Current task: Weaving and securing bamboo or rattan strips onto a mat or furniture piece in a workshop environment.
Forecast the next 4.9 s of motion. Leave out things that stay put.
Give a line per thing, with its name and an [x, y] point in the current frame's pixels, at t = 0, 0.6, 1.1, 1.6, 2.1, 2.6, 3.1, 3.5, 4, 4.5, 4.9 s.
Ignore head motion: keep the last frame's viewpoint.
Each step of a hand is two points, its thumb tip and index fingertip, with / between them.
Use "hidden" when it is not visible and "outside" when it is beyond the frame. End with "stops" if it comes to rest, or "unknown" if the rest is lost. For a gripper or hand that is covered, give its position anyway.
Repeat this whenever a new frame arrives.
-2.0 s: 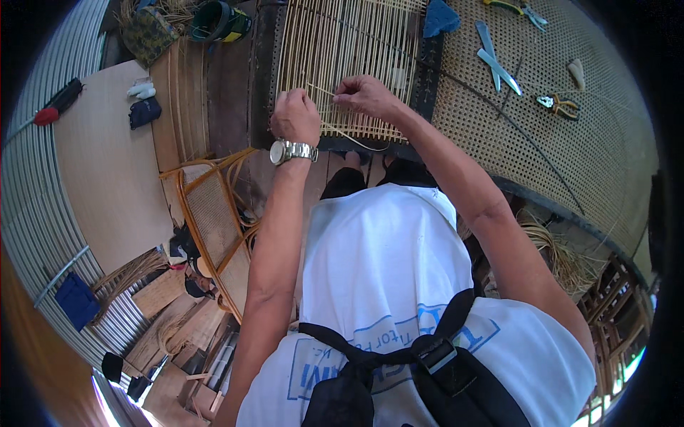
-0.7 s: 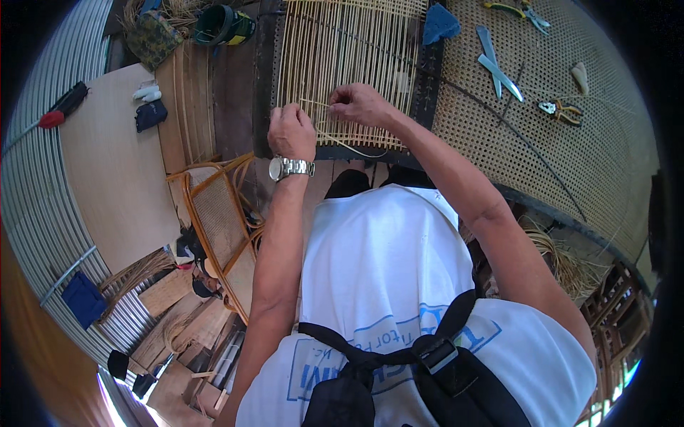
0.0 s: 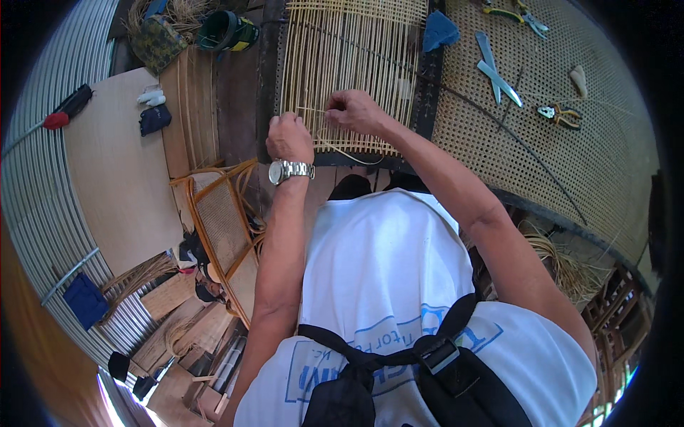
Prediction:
left hand: [297, 116]/[294, 116] [291, 116]/[289, 118] [290, 117]/[288, 121] [288, 116]/[286, 121] [290, 115]/[285, 118] [288, 117]/[286, 116] [286, 120]/[283, 121] [283, 120]/[278, 121] [276, 111]/[273, 108] [261, 117]/[258, 121] [213, 127]/[212, 128]
right hand: [328, 115]/[329, 112] [325, 116]/[330, 112] [327, 116]/[330, 114] [326, 117]/[330, 114] [336, 117]/[337, 112] [331, 117]/[333, 113] [334, 115]/[336, 111] [327, 116]/[329, 111] [323, 113]/[327, 109] [332, 126]/[351, 123] [331, 125]/[337, 119]

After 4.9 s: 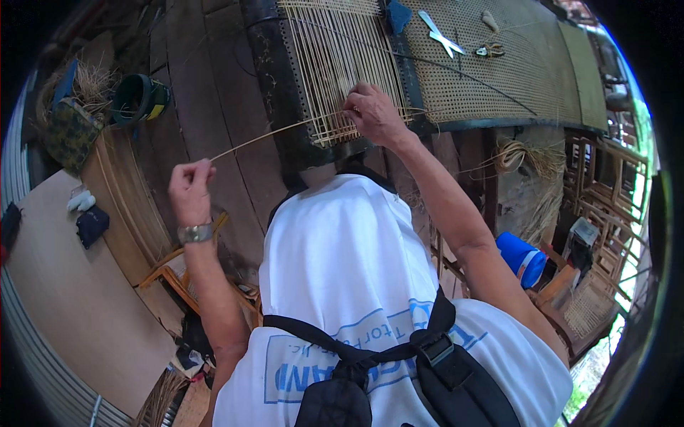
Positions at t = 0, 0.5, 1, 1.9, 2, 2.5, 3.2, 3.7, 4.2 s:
long thin rattan strip: [312, 120] [355, 114] [352, 113] [337, 120] [333, 121] [359, 112] [346, 119] [356, 115] [356, 114]
left hand: [202, 164]/[199, 167] [144, 192]/[142, 191] [282, 138]/[264, 132] [55, 296]/[57, 302] [47, 301]/[43, 304] [275, 148]/[264, 157] [63, 282]/[62, 280] [274, 143]/[260, 138] [283, 136]/[272, 143]
right hand: [347, 112]/[350, 106] [457, 132]/[460, 129] [430, 129]/[435, 129] [425, 116]/[427, 115] [426, 117]/[428, 117] [552, 137]/[555, 138] [417, 118]/[419, 119] [463, 125]/[465, 125] [473, 133]/[475, 132]

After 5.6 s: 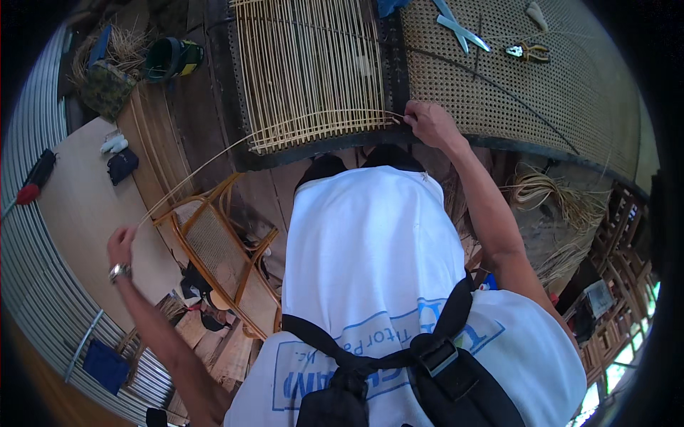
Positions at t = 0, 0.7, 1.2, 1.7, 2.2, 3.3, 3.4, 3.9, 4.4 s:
long thin rattan strip: [312, 114] [329, 112] [328, 112] [326, 112] [328, 111] [321, 113] stops
flat steel knife blade: [450, 19] [450, 19] [450, 19] [450, 19] [450, 19] [450, 19] [450, 19] [460, 11] [467, 20]
pointed steel knife blade: [464, 32] [464, 32] [464, 32] [464, 32] [464, 32] [474, 23] [481, 17] [494, 29] [494, 29]
left hand: [129, 227]/[128, 230] [235, 146]/[230, 141] [222, 145]/[219, 149] [231, 143]/[226, 150] [205, 159]/[199, 168] [249, 135]/[230, 129] [251, 132]/[229, 131] [249, 129]/[236, 131] [244, 127]/[226, 122]
right hand: [407, 118]/[408, 115] [423, 123]/[423, 119] [409, 117]/[413, 116] [448, 133]/[452, 133] [450, 152]/[455, 151] [473, 32]/[478, 34] [479, 30]/[485, 31] [446, 18]/[458, 17] [449, 25]/[446, 28]

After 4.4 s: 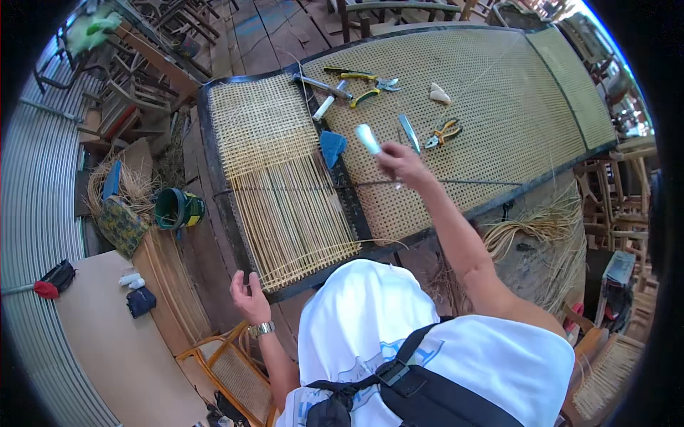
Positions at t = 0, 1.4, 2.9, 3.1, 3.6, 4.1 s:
long thin rattan strip: [308, 253] [308, 253] [308, 253] [308, 253] [300, 256] [287, 270]
flat steel knife blade: [376, 151] [226, 245] [233, 329] [243, 335] [230, 295] [305, 293]
blue cloth: [332, 146] [350, 240] [336, 195] [348, 165] [356, 168] [356, 168]
left hand: [253, 273]/[239, 270] [243, 237]/[234, 248] [239, 322]/[243, 326] [240, 319]/[245, 326] [236, 287]/[232, 288] [316, 294]/[312, 293]
right hand: [373, 154]/[374, 156] [351, 247]/[352, 242] [350, 199]/[351, 187] [359, 172]/[357, 161] [373, 268]/[372, 264] [317, 293]/[312, 283]

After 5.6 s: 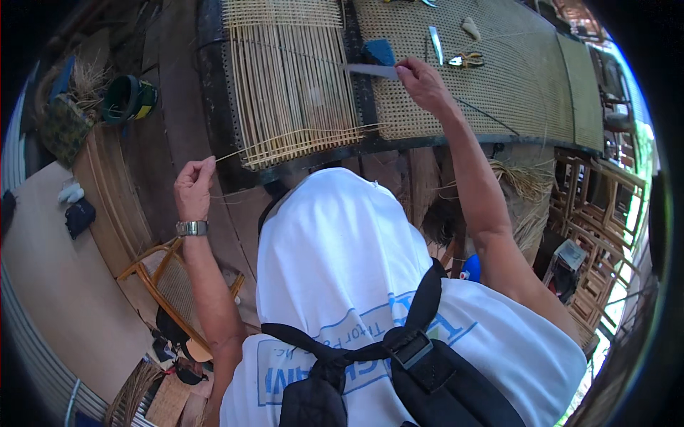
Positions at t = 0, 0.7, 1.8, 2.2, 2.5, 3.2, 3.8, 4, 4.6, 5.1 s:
long thin rattan strip: [299, 131] [290, 134] [296, 134] [286, 134] [283, 135] [293, 131] [353, 129] stops
flat steel knife blade: [376, 72] [339, 117] [444, 156] [319, 135] [314, 132] [313, 130] [308, 127] stops
left hand: [211, 160]/[212, 168] [212, 160]/[213, 170] [205, 162]/[201, 166] [209, 159]/[207, 164] [211, 158]/[207, 164] [253, 138]/[249, 140] [297, 131]/[297, 126] [301, 129]/[297, 123] [306, 134]/[293, 128] [302, 133]/[291, 126]
right hand: [395, 76]/[393, 75] [359, 98]/[356, 99] [472, 125]/[465, 122] [316, 138]/[312, 130] [311, 137]/[312, 130] [307, 130]/[308, 128] [306, 131]/[309, 125] [304, 132]/[309, 125] [305, 128]/[308, 126] [300, 132]/[303, 124]

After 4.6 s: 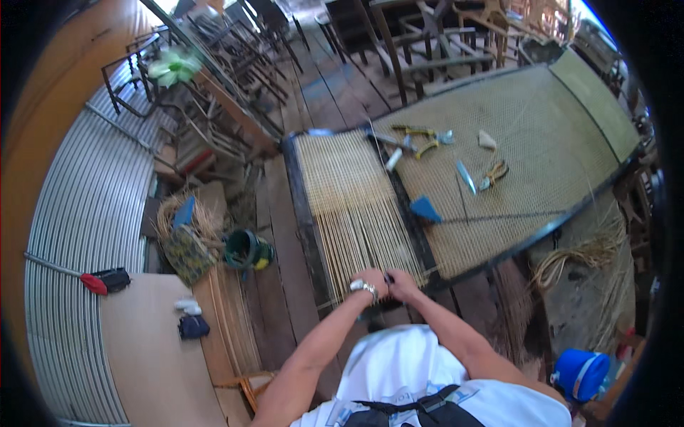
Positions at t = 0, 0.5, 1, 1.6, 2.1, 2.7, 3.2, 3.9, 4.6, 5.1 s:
long thin rattan strip: [422, 274] [420, 276] [422, 274] [401, 281] [380, 287] [381, 287] [376, 288] [379, 287] [371, 289] [363, 292]
flat steel knife blade: [389, 279] [387, 277] [387, 275] [391, 288] [427, 281] [470, 270] [475, 254] [492, 271] [403, 264] [392, 282]
left hand: [385, 287]/[376, 283] [383, 287]/[375, 282] [380, 287]/[375, 283] [379, 292]/[374, 293] [311, 314]/[299, 304] [318, 309]/[314, 314] [314, 312]/[308, 319] [308, 316]/[301, 324] [327, 308]/[314, 302] [321, 311]/[318, 317]
right hand: [384, 283]/[387, 280] [382, 286]/[384, 280] [382, 287]/[384, 281] [392, 295]/[388, 289] [462, 285]/[460, 281] [451, 267]/[448, 261] [452, 259]/[449, 253] [471, 272]/[469, 268] [415, 248]/[415, 250] [407, 270]/[404, 270]

